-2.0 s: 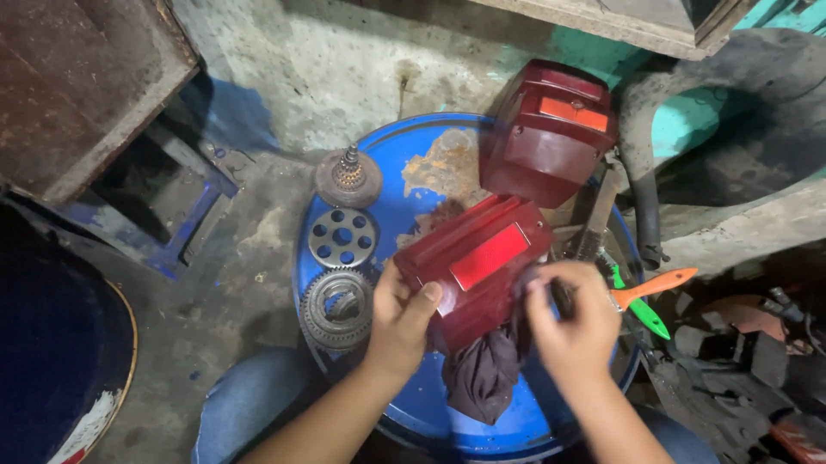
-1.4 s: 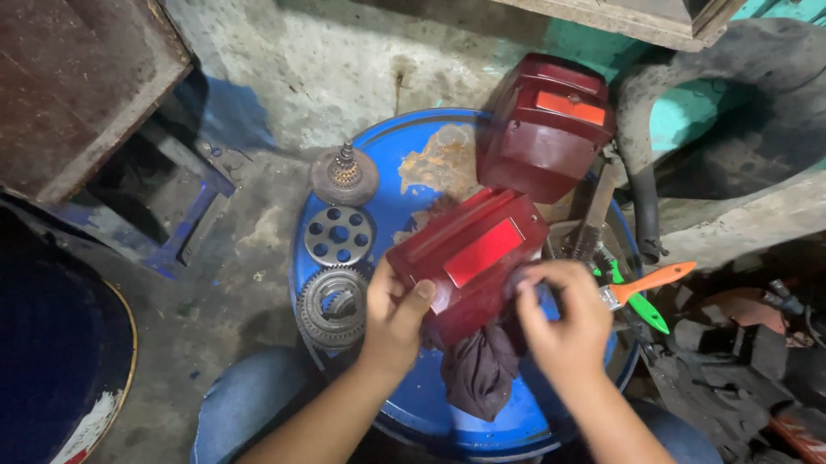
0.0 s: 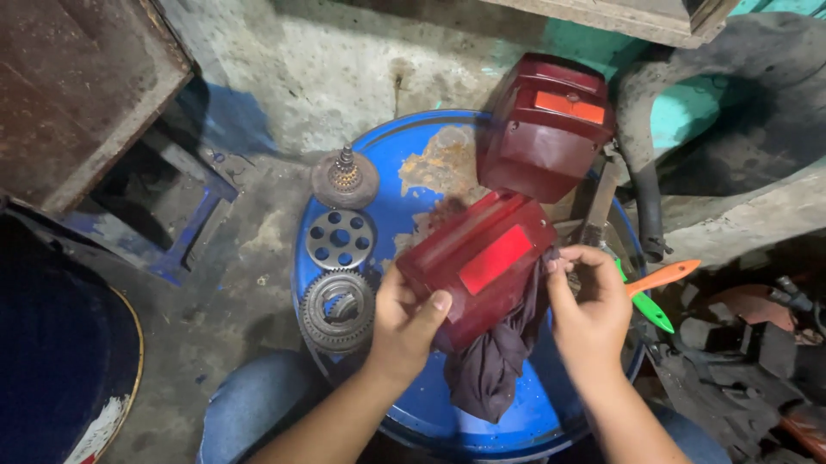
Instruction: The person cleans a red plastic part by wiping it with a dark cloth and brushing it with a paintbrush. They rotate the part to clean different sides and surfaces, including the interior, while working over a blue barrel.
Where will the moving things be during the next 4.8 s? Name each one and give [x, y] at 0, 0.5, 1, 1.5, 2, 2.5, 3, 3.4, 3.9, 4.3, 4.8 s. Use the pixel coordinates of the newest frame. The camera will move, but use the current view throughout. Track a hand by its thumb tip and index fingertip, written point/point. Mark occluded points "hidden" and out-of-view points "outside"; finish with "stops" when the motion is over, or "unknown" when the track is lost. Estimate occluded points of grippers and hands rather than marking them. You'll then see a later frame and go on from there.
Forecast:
red plastic tail light lens: [478, 268] [474, 264] [478, 261] [476, 264] [478, 272] [475, 268] [491, 267] [498, 277] [485, 269] [484, 266] [482, 273]
dark purple cloth: [492, 363] [485, 371] [472, 381] [470, 385] [488, 371] [493, 366] [485, 378] [499, 370] [496, 362] [477, 379] [498, 363]
left hand: [451, 294]/[439, 255] [432, 286]/[430, 253] [440, 285]/[438, 249] [437, 287]/[432, 254] [436, 293]/[436, 256] [436, 291]/[432, 256] [479, 330]/[454, 274] [484, 345]/[455, 304] [465, 331]/[445, 279] [458, 325]/[441, 276] [457, 336]/[440, 275]
right hand: [556, 265]/[562, 255] [528, 283]/[528, 282] [472, 341]/[472, 334] [466, 344]/[465, 333] [553, 278]/[553, 277] [553, 270]/[555, 264] [499, 342]/[503, 330] [578, 273]/[582, 267] [555, 278]/[558, 274] [495, 348]/[499, 332] [571, 277]/[578, 269]

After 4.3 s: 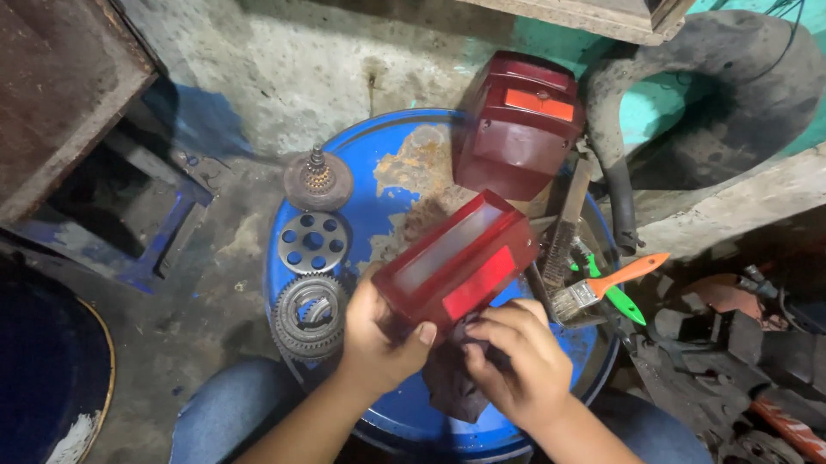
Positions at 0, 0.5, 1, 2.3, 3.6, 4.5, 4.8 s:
red plastic tail light lens: [456, 266] [454, 272] [460, 285] [441, 261] [458, 266] [478, 281] [464, 259]
dark purple cloth: [452, 379] [475, 361] [482, 363] [465, 366] [463, 371] [471, 375] [454, 377]
left hand: [430, 325]/[414, 277] [429, 337]/[412, 275] [450, 361]/[419, 296] [434, 329]/[398, 272] [445, 326]/[428, 278] [452, 332]/[444, 305] [437, 311]/[431, 282]
right hand: [469, 347]/[473, 331] [544, 273]/[550, 265] [543, 270]/[546, 266] [490, 301]/[488, 301] [500, 298]/[500, 296] [556, 256]/[557, 255] [474, 329]/[480, 316]

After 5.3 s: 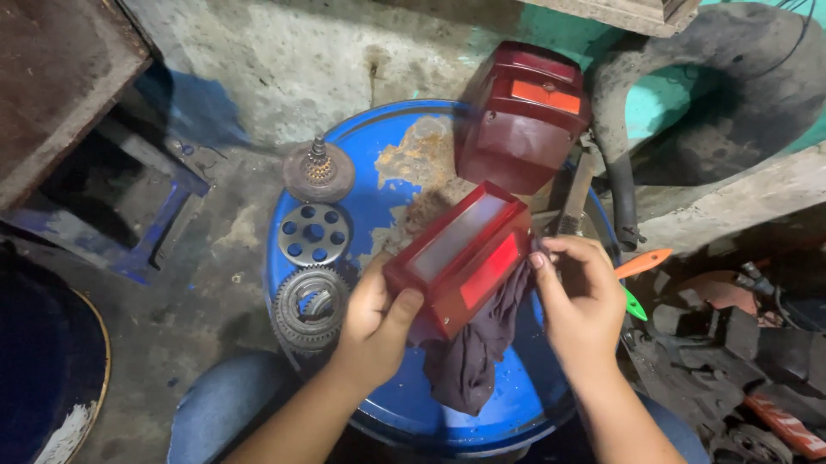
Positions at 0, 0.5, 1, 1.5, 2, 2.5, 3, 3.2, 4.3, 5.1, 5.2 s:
red plastic tail light lens: [460, 260] [434, 249] [425, 241] [428, 246] [435, 249] [432, 247] [415, 233] [431, 244] [438, 259] [455, 261] [454, 257]
dark purple cloth: [472, 354] [455, 370] [468, 339] [455, 358] [457, 358] [455, 359] [466, 332] [470, 331] [448, 367] stops
left hand: [414, 290]/[419, 278] [362, 252]/[385, 237] [324, 204]/[395, 206] [339, 234]/[382, 206] [357, 242]/[390, 217] [357, 239]/[390, 213] [339, 232]/[372, 205] [389, 256]/[389, 231] [383, 255]/[389, 235] [416, 284]/[414, 253] [422, 294]/[417, 255]
right hand: [539, 255]/[547, 245] [460, 323]/[452, 306] [548, 257]/[557, 241] [483, 312]/[479, 257] [478, 317]/[474, 274] [478, 317]/[470, 278] [545, 280]/[558, 270] [571, 270]/[583, 273] [444, 326]/[453, 305] [467, 331]/[477, 321] [482, 327]/[491, 320]

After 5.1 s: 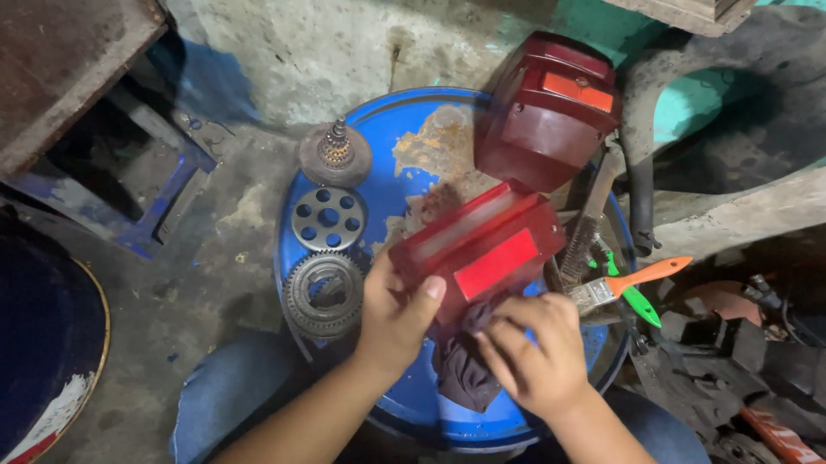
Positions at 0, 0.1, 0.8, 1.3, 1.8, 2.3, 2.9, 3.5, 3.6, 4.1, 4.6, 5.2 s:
red plastic tail light lens: [478, 258] [479, 254] [461, 245] [438, 235] [446, 241] [436, 229] [440, 235] [445, 239] [443, 239] [451, 221] [490, 261] [506, 263]
dark purple cloth: [466, 365] [468, 363] [462, 359] [460, 361] [484, 336] [461, 362] [480, 334] [455, 360] [458, 349] [473, 332] [480, 382] [480, 382]
left hand: [438, 279]/[434, 247] [445, 291]/[439, 249] [413, 267]/[409, 228] [375, 240]/[388, 208] [358, 224]/[395, 203] [341, 219]/[386, 198] [341, 207]/[383, 203] [377, 245]/[397, 207] [373, 252]/[400, 211] [413, 298]/[387, 251] [465, 338]/[465, 358] [465, 341]/[462, 347]
right hand: [483, 329]/[496, 321] [499, 326]/[509, 320] [487, 308]/[495, 306] [454, 323]/[459, 313] [547, 260]/[556, 257] [472, 349]/[455, 329] [569, 254]/[579, 247] [467, 334]/[465, 322] [504, 294]/[504, 288] [545, 269]/[556, 240] [551, 286]/[542, 281] [599, 261]/[589, 247]

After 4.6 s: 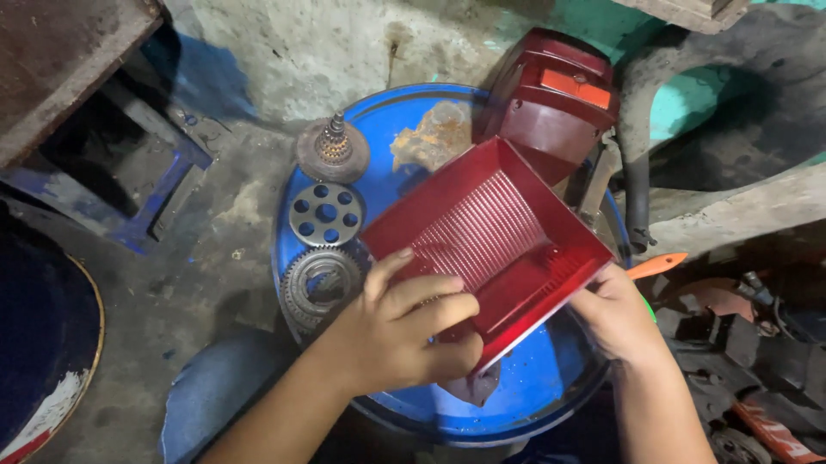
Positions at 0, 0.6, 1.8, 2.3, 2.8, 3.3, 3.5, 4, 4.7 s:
red plastic tail light lens: [488, 255] [503, 258] [497, 225] [460, 226] [414, 242] [469, 271] [451, 250] [458, 275] [422, 261]
dark purple cloth: [474, 384] [474, 384] [474, 384] [474, 384] [490, 331] [489, 362] [464, 355] [478, 343] [458, 336]
left hand: [463, 332]/[463, 352] [462, 335]/[460, 341] [450, 296]/[399, 207] [397, 267]/[398, 229] [387, 243]/[370, 188] [486, 330]/[437, 250] [453, 300]/[410, 227] [477, 315]/[435, 233] [406, 242]/[399, 208]
right hand: [548, 281]/[539, 276] [596, 256]/[586, 242] [550, 286]/[528, 254] [494, 319]/[488, 289] [570, 272]/[582, 264] [539, 263]/[543, 258] [467, 296]/[471, 282] [511, 265]/[519, 265] [478, 323]/[488, 290]

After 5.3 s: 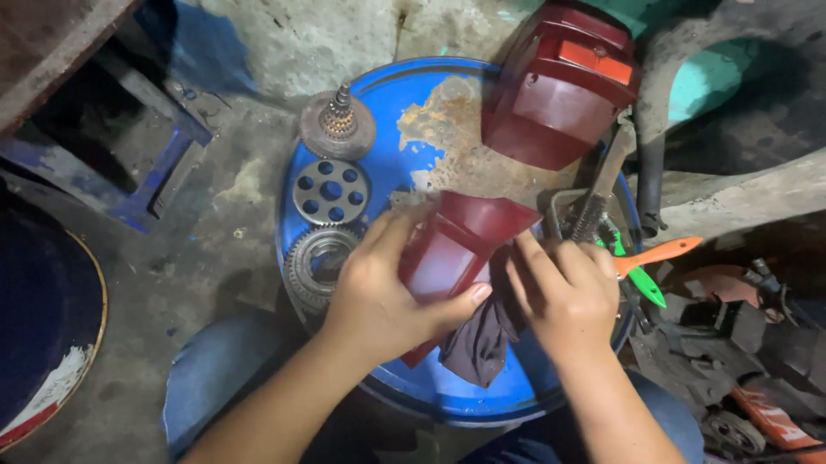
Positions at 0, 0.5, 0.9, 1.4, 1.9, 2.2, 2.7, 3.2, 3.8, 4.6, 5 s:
red plastic tail light lens: [460, 254] [452, 239] [464, 253] [459, 234] [494, 255] [475, 230] [463, 251] [424, 248] [418, 266] [438, 276] [436, 257]
dark purple cloth: [481, 335] [478, 337] [505, 344] [486, 339] [489, 361] [484, 342] [496, 324] [488, 318] [471, 336] [482, 338] [471, 346]
left hand: [483, 293]/[437, 207] [452, 265]/[417, 191] [464, 271]/[442, 212] [462, 282]/[415, 200] [497, 329]/[442, 223] [471, 296]/[414, 197] [469, 285]/[433, 197] [414, 232]/[401, 208] [428, 251]/[411, 231] [442, 257]/[415, 257] [427, 239]/[413, 230]
right hand: [512, 248]/[519, 230] [465, 282]/[466, 274] [493, 251]/[503, 235] [486, 261]/[473, 246] [485, 290]/[476, 297] [481, 277]/[482, 269] [522, 241]/[522, 231] [508, 261]/[536, 236] [465, 292]/[461, 275] [478, 269]/[478, 260] [455, 309]/[450, 296]

